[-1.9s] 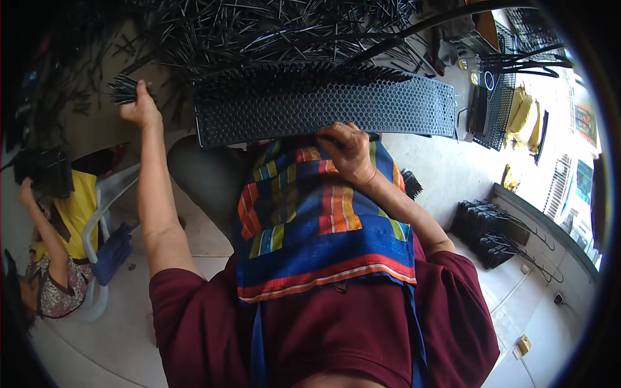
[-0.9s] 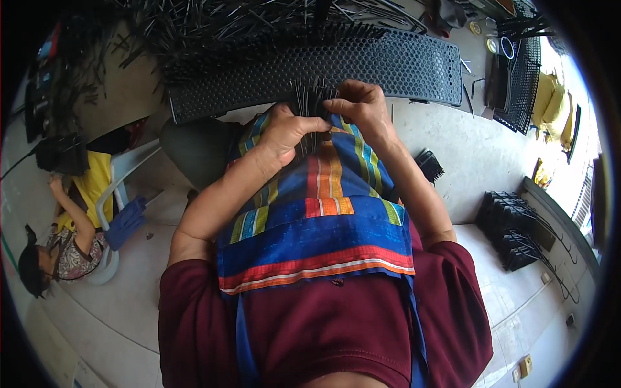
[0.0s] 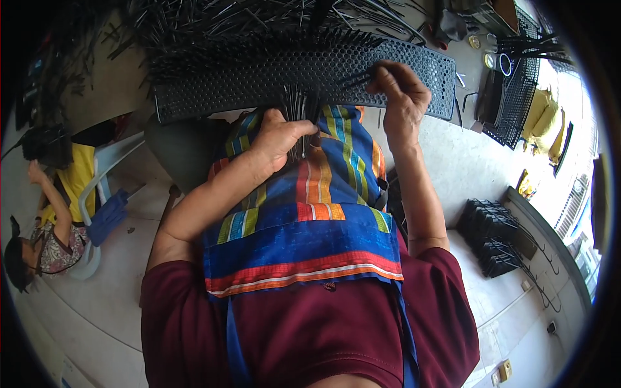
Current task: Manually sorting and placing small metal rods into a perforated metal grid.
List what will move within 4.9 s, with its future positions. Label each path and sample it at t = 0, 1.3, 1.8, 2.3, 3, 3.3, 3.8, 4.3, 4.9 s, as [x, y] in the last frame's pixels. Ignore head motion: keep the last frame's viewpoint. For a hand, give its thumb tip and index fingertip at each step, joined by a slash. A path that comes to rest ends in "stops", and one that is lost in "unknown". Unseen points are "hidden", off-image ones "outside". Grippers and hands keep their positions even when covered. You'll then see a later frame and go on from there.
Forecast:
bundle of thin black rods: [300, 118] [312, 108] [312, 107] [313, 108] [315, 110] [317, 113] [312, 109] [310, 105] [306, 110]
few thin black rods: [357, 79] [346, 33] hidden hidden hidden hidden hidden hidden hidden
few thin black rods: hidden hidden [339, 100] [376, 49] [373, 51] [372, 58] [359, 40] hidden hidden
left hand: [313, 120]/[309, 118] [329, 115]/[331, 115] [332, 115]/[332, 101] [327, 118]/[331, 119] [331, 121]/[334, 120] [332, 125]/[335, 124] [329, 120]/[331, 117] [326, 115]/[327, 108] [327, 117]/[324, 102]
right hand: [380, 72]/[376, 64] [357, 43]/[354, 31] [343, 88]/[345, 90] [394, 48]/[395, 42] [398, 60]/[399, 52] [389, 67]/[388, 61] [370, 45]/[368, 36] [364, 58]/[366, 51] [336, 87]/[336, 90]

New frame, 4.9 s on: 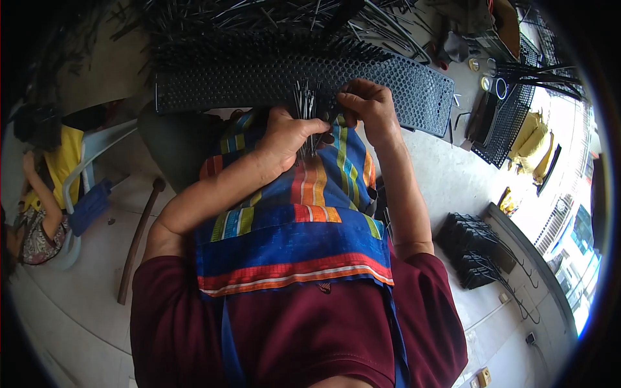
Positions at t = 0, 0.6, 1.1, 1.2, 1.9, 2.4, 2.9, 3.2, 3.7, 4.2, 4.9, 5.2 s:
bundle of thin black rods: [309, 114] [299, 122] [295, 122] [295, 122] [286, 120] [285, 115] [289, 112] [291, 111] [273, 121] stops
few thin black rods: [335, 110] [369, 58] [351, 51] [349, 50] [348, 51] [358, 55] [359, 46] hidden hidden hidden hidden hidden
few thin black rods: hidden hidden hidden hidden hidden hidden hidden hidden [303, 118] [303, 117] [302, 50] [293, 45]
left hand: [329, 124]/[327, 109] [314, 132]/[314, 131] [311, 132]/[312, 130] [309, 131]/[311, 130] [302, 129]/[302, 131] [297, 124]/[300, 124] [298, 124]/[304, 117] [299, 124]/[305, 119] [294, 129]/[294, 110] [291, 125]/[287, 108] [288, 120]/[279, 112] [284, 113]/[286, 112]
right hand: [340, 96]/[340, 98] [384, 58]/[387, 51] [364, 54]/[366, 46] [363, 57]/[364, 47] [357, 59]/[356, 48] [366, 62]/[368, 51] [367, 58]/[365, 44] [355, 76]/[358, 61] [309, 98]/[309, 99] [304, 95]/[303, 93] [316, 53]/[316, 45] [306, 51]/[306, 40]

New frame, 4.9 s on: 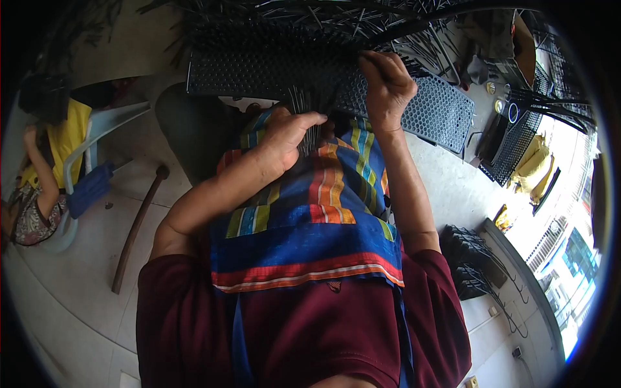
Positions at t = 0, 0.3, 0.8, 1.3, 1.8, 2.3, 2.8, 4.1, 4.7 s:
bundle of thin black rods: [310, 116] [311, 116] [314, 116] [311, 111] [314, 123] [317, 122] [316, 118] [320, 121] [324, 118]
few thin black rods: [353, 55] [346, 49] [336, 51] hidden hidden hidden hidden hidden hidden
few thin black rods: hidden hidden hidden hidden [368, 81] [368, 59] [354, 55] hidden hidden
left hand: [330, 120]/[318, 112] [326, 114]/[327, 113] [327, 114]/[330, 114] [326, 111]/[330, 104] [331, 129]/[334, 124] [334, 130]/[337, 130] [332, 121]/[334, 121] [336, 127]/[337, 129] [341, 121]/[344, 116]
right hand: [366, 61]/[367, 53] [357, 57]/[359, 47] [346, 59]/[346, 49] [331, 100]/[333, 96] [383, 75]/[383, 71] [380, 62]/[382, 58] [365, 60]/[366, 52] [380, 67]/[383, 60] [353, 104]/[352, 103]

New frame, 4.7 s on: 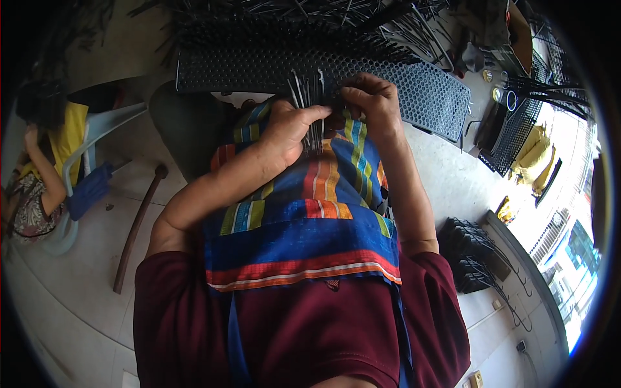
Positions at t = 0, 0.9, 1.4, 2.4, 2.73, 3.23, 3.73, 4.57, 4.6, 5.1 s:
bundle of thin black rods: [311, 109] [306, 113] [299, 111] [287, 116] [287, 112] [287, 106] [287, 107] [287, 110] stops
left hand: [330, 110]/[332, 105] [320, 117]/[323, 119] [315, 120]/[320, 112] [302, 119]/[305, 110] [301, 111]/[302, 105] [302, 105]/[303, 103] [300, 106]/[303, 104] [308, 110]/[311, 101] [308, 111]/[311, 102] [311, 117]/[315, 106]
right hand: [342, 93]/[341, 92] [375, 61]/[378, 52] [322, 103]/[324, 105] [344, 50]/[347, 44] [327, 46]/[331, 40] [326, 44]/[326, 35] [326, 50]/[325, 40] [322, 82]/[328, 67] [324, 81]/[330, 66] [325, 94]/[325, 97]

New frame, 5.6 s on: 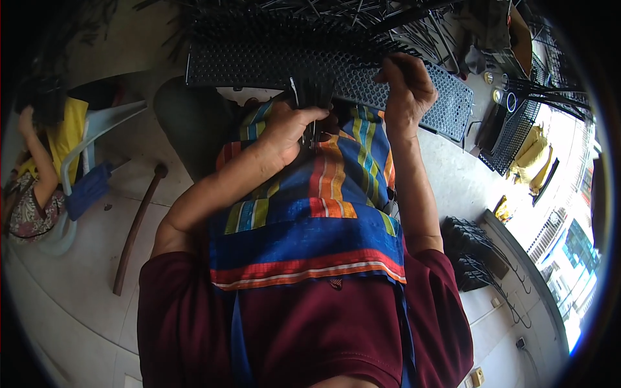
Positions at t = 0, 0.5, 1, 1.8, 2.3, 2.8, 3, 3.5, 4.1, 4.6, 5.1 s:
bundle of thin black rods: [310, 109] [310, 106] [311, 107] [312, 107] [314, 113] [321, 101] [324, 99] [325, 109] [318, 109] [310, 108] [286, 106]
few thin black rods: [369, 64] [352, 53] [344, 44] hidden hidden hidden hidden hidden hidden hidden hidden
left hand: [326, 111]/[329, 104] [325, 110]/[327, 104] [325, 111]/[328, 107] [334, 109]/[334, 93] [328, 119]/[333, 108] [339, 106]/[343, 98] [342, 108]/[347, 102] [339, 115]/[344, 109] [332, 113]/[334, 108] [329, 108]/[333, 102] [298, 106]/[302, 100]
right hand: [385, 64]/[388, 57] [364, 56]/[365, 49] [354, 50]/[354, 41] [346, 87]/[345, 88] [377, 57]/[383, 51] [366, 60]/[371, 55] [348, 89]/[349, 87] [397, 60]/[403, 56] [385, 60]/[390, 54] [334, 95]/[336, 96] [335, 43]/[339, 36]

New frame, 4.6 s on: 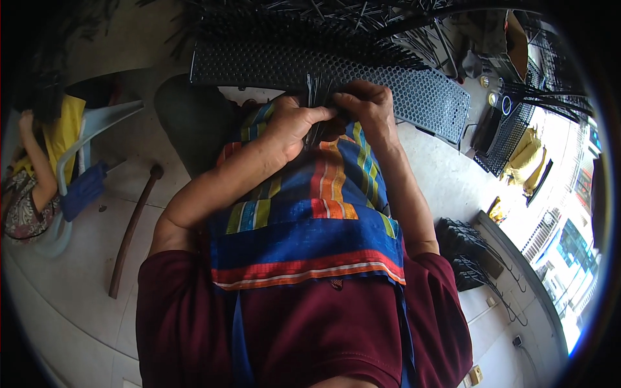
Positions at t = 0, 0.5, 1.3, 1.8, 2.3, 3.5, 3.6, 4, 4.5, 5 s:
bundle of thin black rods: [314, 109] [290, 107] [292, 103] [291, 107] [290, 106] [301, 110] [301, 110] [299, 106] [305, 110] [308, 111]
few thin black rods: hidden hidden hidden hidden hidden hidden hidden hidden [356, 72] [355, 51]
left hand: [333, 110]/[338, 103] [303, 107]/[307, 100] [305, 103]/[307, 97] [309, 106]/[312, 94] [309, 103]/[310, 91] [311, 110]/[314, 104] [310, 111]/[313, 104] [312, 107]/[316, 100] [317, 106]/[323, 103] [317, 108]/[323, 104]
right hand: [338, 97]/[340, 97] [342, 46]/[347, 39] [319, 47]/[315, 36] [318, 88]/[320, 85] [320, 86]/[319, 88] [337, 53]/[338, 43] [338, 52]/[338, 42] [341, 63]/[338, 48] [370, 63]/[369, 60] [366, 55]/[367, 49]

